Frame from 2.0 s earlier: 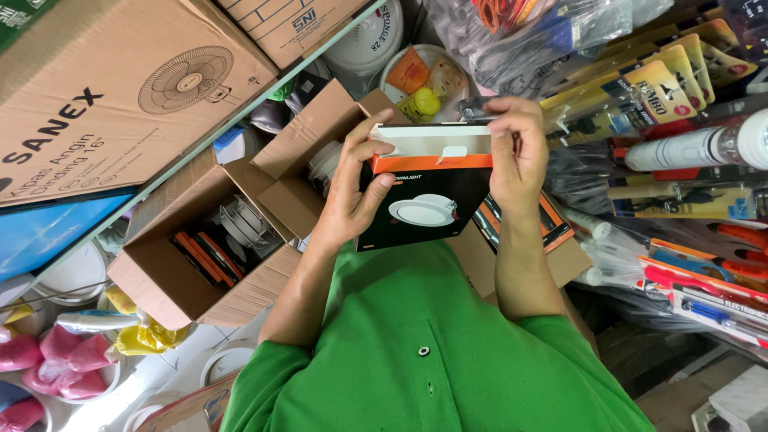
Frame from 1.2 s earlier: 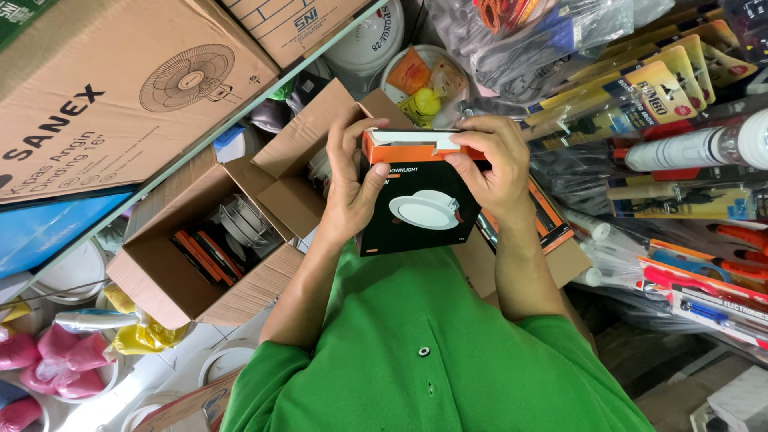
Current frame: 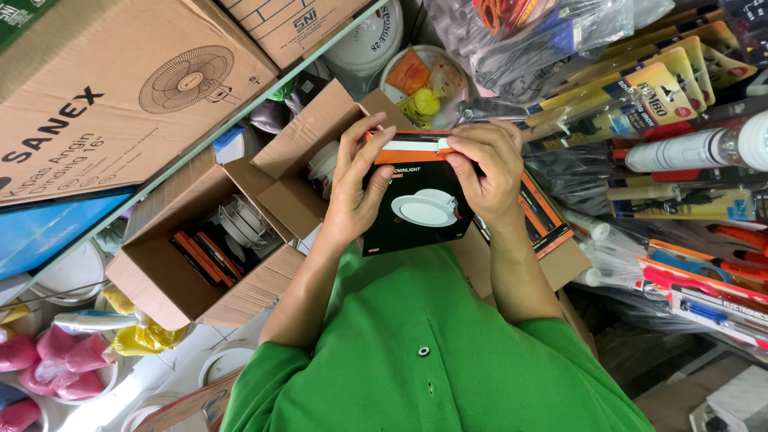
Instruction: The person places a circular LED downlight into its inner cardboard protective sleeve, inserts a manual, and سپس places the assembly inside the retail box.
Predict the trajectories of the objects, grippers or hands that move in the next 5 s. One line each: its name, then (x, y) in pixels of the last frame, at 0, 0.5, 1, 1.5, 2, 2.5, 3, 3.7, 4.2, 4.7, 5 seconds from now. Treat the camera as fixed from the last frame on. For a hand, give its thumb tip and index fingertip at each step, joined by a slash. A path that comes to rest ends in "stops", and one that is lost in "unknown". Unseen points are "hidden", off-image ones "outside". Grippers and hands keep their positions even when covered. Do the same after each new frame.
assembled black and orange downlight box: (419, 194) (420, 194) (445, 190) (501, 201) (562, 263) (616, 337) (631, 396) outside outside outside outside
left hand: (394, 169)/(392, 131) (404, 171)/(402, 130) (403, 173)/(405, 138) (463, 158)/(467, 128) (551, 211)/(573, 201) (627, 294)/(636, 294) (661, 349)/(666, 350) outside outside outside outside
right hand: (444, 154)/(453, 140) (444, 150)/(450, 142) (517, 150)/(530, 109) (565, 204)/(570, 195) (608, 300)/(610, 295) (650, 383)/(645, 374) outside outside outside outside outside

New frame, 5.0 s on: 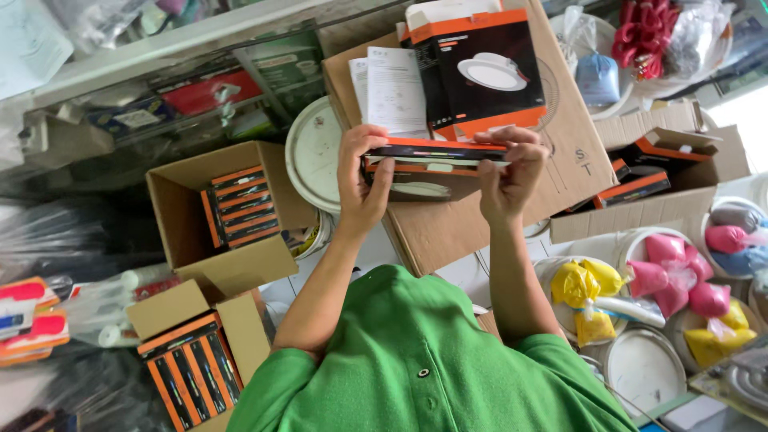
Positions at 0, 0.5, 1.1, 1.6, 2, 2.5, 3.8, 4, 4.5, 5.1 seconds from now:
assembled black and orange downlight box: (434, 164) (428, 158) (421, 155) (420, 152) (424, 154) (427, 155) (431, 160) (432, 157) stops
left hand: (390, 157)/(384, 142) (387, 156)/(392, 148) (390, 153)/(391, 142) (388, 151)/(389, 146) (395, 157)/(389, 148) (380, 153)/(384, 148) (372, 153)/(388, 138) (373, 149)/(390, 134) (402, 163)/(392, 143) (385, 165)/(392, 154)
right hand: (484, 157)/(509, 154) (482, 157)/(480, 155) (439, 167)/(445, 159) (439, 163)/(446, 158) (440, 161)/(464, 145) (486, 156)/(496, 131) (502, 165)/(498, 153) (495, 167)/(497, 150) (446, 177)/(483, 137) (443, 165)/(463, 131)

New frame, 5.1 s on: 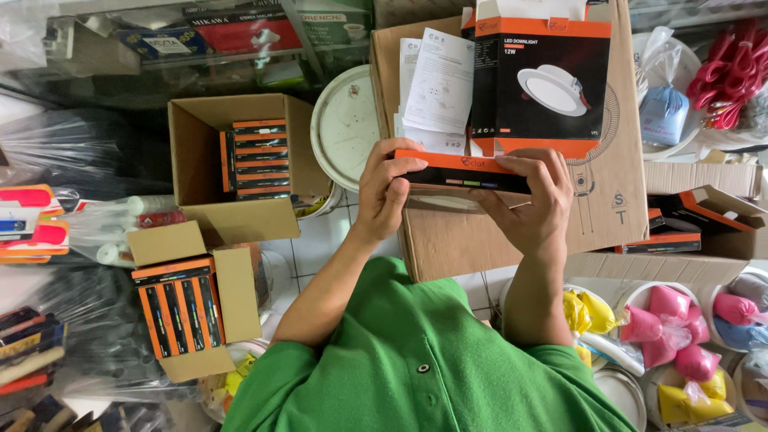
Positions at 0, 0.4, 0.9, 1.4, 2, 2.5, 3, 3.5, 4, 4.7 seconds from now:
assembled black and orange downlight box: (466, 175) (467, 177) (435, 184) (263, 202) (173, 178) (161, 144) (189, 156) (212, 169) (220, 165) (223, 162)
left hand: (409, 176)/(420, 165) (401, 174)/(421, 163) (389, 201)/(368, 153) (247, 239)/(215, 216) (192, 221)/(152, 212) (216, 192)/(163, 183) (226, 190)/(186, 173) (234, 195)/(207, 184) (232, 193)/(206, 181) (225, 225)/(219, 237)
right hand: (471, 188)/(502, 159) (472, 191)/(506, 162) (439, 202)/(475, 165) (289, 200)/(254, 170) (167, 193)/(131, 183) (181, 148)/(147, 141) (209, 161)/(181, 155) (221, 183)/(199, 172) (236, 190)/(217, 172) (196, 202)/(182, 184)

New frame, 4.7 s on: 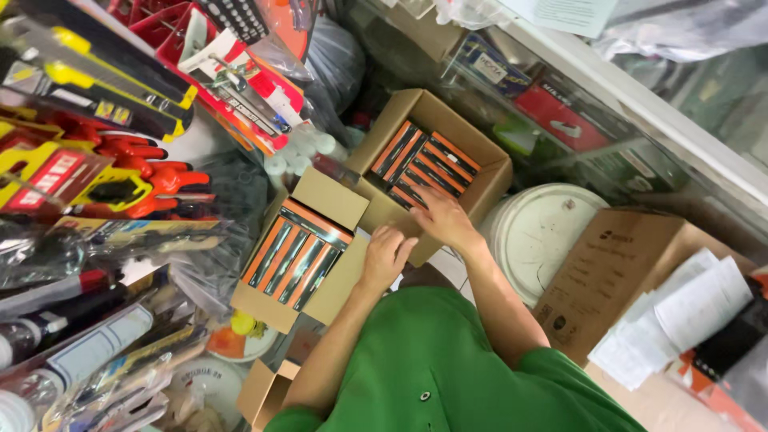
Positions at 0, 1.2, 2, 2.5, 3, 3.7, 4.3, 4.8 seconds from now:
unfolded black and orange downlight box: (738, 372) (738, 372) (767, 366) outside outside outside (722, 336) (638, 349)
left hand: (414, 241)/(400, 245) (605, 377)/(644, 361) (706, 402)/(730, 366) outside outside outside (667, 326)/(672, 297) (637, 301)/(646, 279)
right hand: (416, 212)/(414, 186) (654, 397)/(674, 388) (767, 423)/outside outside outside outside outside outside

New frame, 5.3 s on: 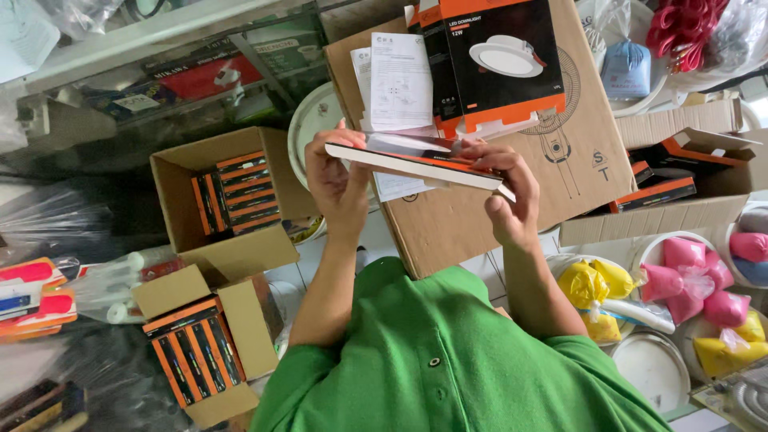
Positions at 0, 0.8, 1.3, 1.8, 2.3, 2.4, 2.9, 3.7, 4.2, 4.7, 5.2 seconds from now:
unfolded black and orange downlight box: (416, 164) (429, 152) (423, 148) (431, 142) (431, 128) (431, 124) (530, 84) (439, 163) (432, 145) (436, 156) (466, 80)
left hand: (369, 155)/(348, 145) (384, 160)/(362, 135) (334, 155)/(342, 138) (339, 150)/(346, 133) (339, 128)/(347, 108) (340, 126)/(349, 104) (337, 156)/(320, 98) (394, 185)/(378, 124) (376, 146)/(363, 123) (389, 161)/(359, 118) (474, 187)/(441, 141)
right hand: (483, 185)/(480, 167) (484, 183)/(494, 136) (512, 194)/(493, 134) (515, 172)/(491, 132) (484, 165)/(507, 133) (476, 155)/(505, 132) (623, 135)/(664, 100) (512, 153)/(493, 135) (501, 155)/(493, 135) (475, 173)/(524, 114) (532, 156)/(582, 129)

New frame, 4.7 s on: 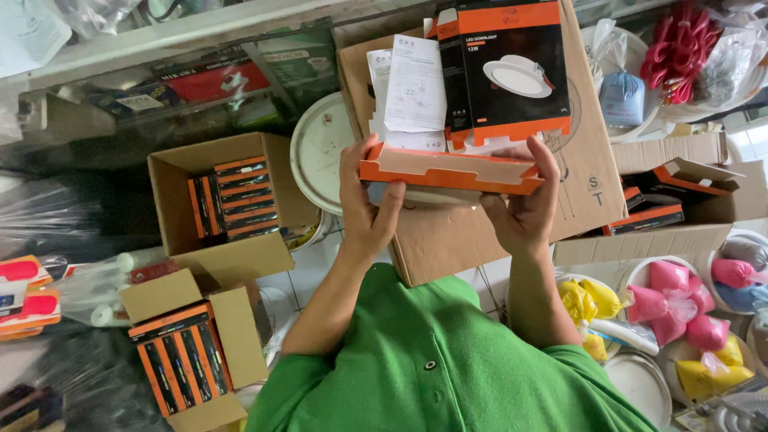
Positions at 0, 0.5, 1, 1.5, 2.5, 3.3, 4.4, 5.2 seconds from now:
unfolded black and orange downlight box: (446, 176) (478, 105) (468, 122) (449, 180) (465, 186) (458, 190) (467, 187) (466, 173)
left hand: (401, 179)/(373, 135) (479, 208)/(451, 162) (419, 183)/(404, 158) (398, 198)/(340, 138) (410, 202)/(392, 188) (386, 191)/(411, 179) (392, 219)/(402, 199) (391, 191)/(382, 178)
right hand: (483, 195)/(533, 141) (539, 181)/(587, 158) (497, 252)/(536, 181) (524, 187)/(559, 149) (499, 208)/(509, 176) (496, 215)/(490, 209) (497, 206)/(509, 202) (499, 182)/(508, 172)

